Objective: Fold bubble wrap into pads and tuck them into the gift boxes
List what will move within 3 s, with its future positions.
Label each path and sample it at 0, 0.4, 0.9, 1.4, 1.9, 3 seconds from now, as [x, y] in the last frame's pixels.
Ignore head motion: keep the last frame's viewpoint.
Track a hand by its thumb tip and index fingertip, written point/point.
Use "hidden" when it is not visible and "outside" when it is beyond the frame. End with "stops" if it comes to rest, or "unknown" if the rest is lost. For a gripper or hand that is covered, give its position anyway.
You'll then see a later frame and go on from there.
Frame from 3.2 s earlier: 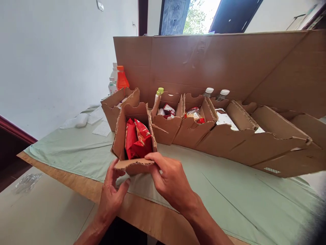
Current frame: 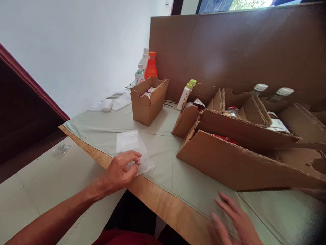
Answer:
bubble wrap sheet: [133, 150] [147, 174] [146, 172] [156, 169] [159, 155] [155, 156]
left hand: [136, 164]/[140, 167] [135, 176]/[145, 169] [129, 155]/[135, 155] unknown

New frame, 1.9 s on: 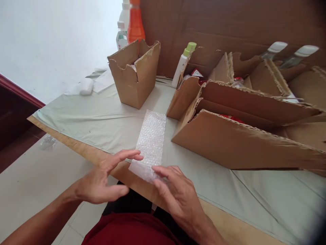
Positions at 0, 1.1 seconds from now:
left hand: [129, 180]/[140, 154] [134, 171]/[139, 155]
right hand: [158, 180]/[151, 171] [155, 173]/[147, 172]

